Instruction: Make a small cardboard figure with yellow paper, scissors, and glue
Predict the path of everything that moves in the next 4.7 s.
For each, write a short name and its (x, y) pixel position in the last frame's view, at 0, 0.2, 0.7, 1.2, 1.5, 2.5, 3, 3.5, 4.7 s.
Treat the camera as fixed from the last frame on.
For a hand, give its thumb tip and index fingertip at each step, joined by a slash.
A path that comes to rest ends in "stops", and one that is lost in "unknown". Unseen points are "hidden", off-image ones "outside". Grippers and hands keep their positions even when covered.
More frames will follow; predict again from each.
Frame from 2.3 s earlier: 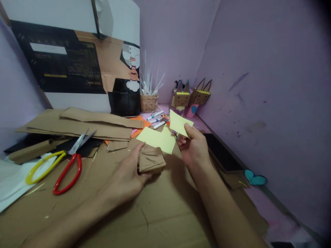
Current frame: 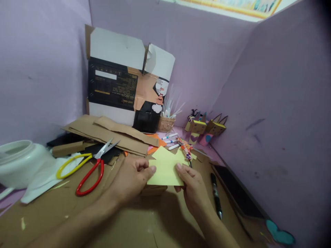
small brown cardboard box: (155, 189) (155, 189) (155, 189) (156, 180) (156, 180) (157, 181) (152, 189) stops
small yellow paper rectangle: (165, 173) (161, 169) (156, 176) (172, 159) (173, 159) (170, 163) (160, 170) (157, 176) (157, 178)
left hand: (158, 165)/(151, 176) (155, 164)/(143, 174) (150, 168)/(138, 182) (149, 189)/(150, 186) (149, 184)/(150, 190) (152, 178)/(150, 180) (149, 166)/(143, 181) (148, 172)/(139, 185) (146, 174)/(138, 185)
right hand: (177, 164)/(177, 180) (173, 164)/(177, 180) (166, 167)/(175, 183) (184, 158)/(187, 165) (184, 157)/(186, 166) (181, 159)/(183, 168) (172, 166)/(179, 181) (165, 169)/(175, 183) (164, 170)/(172, 182)

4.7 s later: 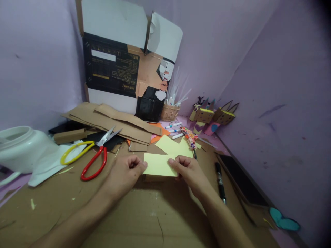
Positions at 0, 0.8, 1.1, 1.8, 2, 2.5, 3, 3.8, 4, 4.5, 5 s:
small yellow paper rectangle: (160, 165) (160, 167) (160, 167) (156, 166) (157, 166) (157, 165) (159, 166) (191, 161) (219, 157) (166, 162) (164, 159)
left hand: (149, 162)/(141, 172) (144, 167)/(156, 160) (142, 171)/(159, 162) (127, 150)/(131, 147) (131, 155)/(133, 154) (133, 180)/(148, 153) (139, 156)/(139, 156) (134, 152)/(132, 159) (139, 158)/(136, 169) (164, 166)/(158, 183) (154, 157)/(145, 170)
right hand: (168, 158)/(176, 170) (170, 163)/(166, 154) (169, 163)/(162, 160) (149, 179)/(147, 156) (150, 178)/(145, 156) (147, 190)/(148, 152) (187, 149)/(183, 166) (218, 160)/(208, 166) (223, 169)/(236, 180) (165, 182)/(168, 186) (178, 157)/(180, 165)

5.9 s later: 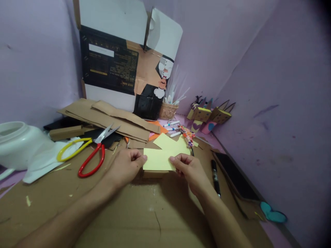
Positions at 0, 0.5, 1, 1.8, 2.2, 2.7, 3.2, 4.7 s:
left hand: (148, 155)/(139, 166) (147, 157)/(140, 168) (146, 157)/(140, 149) (145, 160)/(149, 153) (142, 183)/(152, 156) (146, 180)/(151, 162) (147, 179)/(151, 162) (148, 174)/(143, 140)
right hand: (169, 157)/(175, 167) (167, 159)/(173, 168) (172, 161)/(166, 149) (164, 170)/(157, 162) (163, 173)/(158, 163) (158, 175)/(155, 164) (157, 175)/(151, 164) (158, 184)/(167, 149)

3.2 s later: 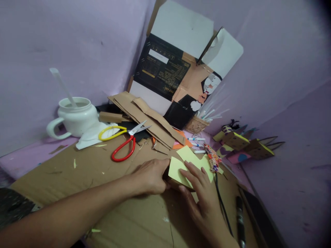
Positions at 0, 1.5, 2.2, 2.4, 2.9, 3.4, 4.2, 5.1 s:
small brown cardboard box: (173, 183) (173, 183) (173, 183) (173, 183) (173, 183) (173, 183) (178, 173) (176, 170)
small yellow paper rectangle: (180, 172) (184, 170) (181, 169) (183, 170) (184, 171) (186, 171) (210, 158) (210, 158)
floral patterned hot glue gun: (213, 158) (213, 158) (213, 158) (213, 158) (213, 158) (213, 158) (213, 158) (212, 150)
left hand: (171, 187)/(177, 170) (173, 181)/(177, 147) (166, 158)/(162, 160) (174, 163)/(164, 171) (173, 167)/(164, 171) (176, 165)/(166, 169) (175, 185)/(180, 161) (176, 180)/(177, 163)
right hand: (183, 187)/(179, 173) (186, 197)/(203, 165) (211, 179)/(208, 169) (206, 184)/(203, 171) (204, 189)/(203, 173) (204, 183)/(205, 173) (198, 174)/(199, 166) (210, 153)/(213, 155)

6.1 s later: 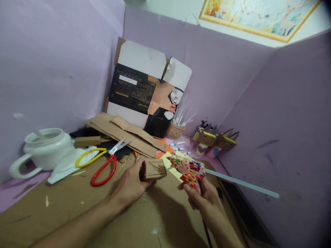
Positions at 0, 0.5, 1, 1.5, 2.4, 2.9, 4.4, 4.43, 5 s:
floral patterned hot glue gun: (187, 170) (177, 186) (177, 188) (177, 188) (182, 183) (186, 178) (190, 176) stops
right hand: (184, 183)/(182, 182) (179, 201)/(171, 190) (176, 204)/(170, 194) (176, 204)/(170, 194) (180, 197)/(177, 195) (184, 191)/(180, 192) (186, 188)/(185, 191) stops

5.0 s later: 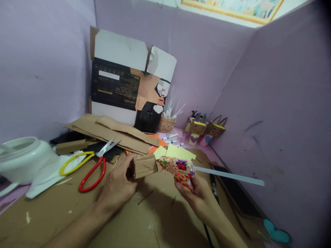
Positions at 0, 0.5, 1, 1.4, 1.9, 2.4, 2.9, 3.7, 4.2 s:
small brown cardboard box: (144, 166) (141, 163) (140, 161) (141, 162) (142, 164) (144, 164) (143, 163) (141, 161) (140, 161)
floral patterned hot glue gun: (178, 169) (177, 170) (176, 171) (175, 173) (171, 178) (166, 181) (178, 172) (172, 174) (177, 171)
right hand: (176, 182)/(176, 184) (176, 184)/(176, 186) (175, 186)/(177, 189) (174, 187)/(174, 190) (170, 193)/(167, 190) (165, 196)/(161, 190) (174, 189)/(168, 187) (169, 189)/(166, 185) (173, 184)/(171, 186)

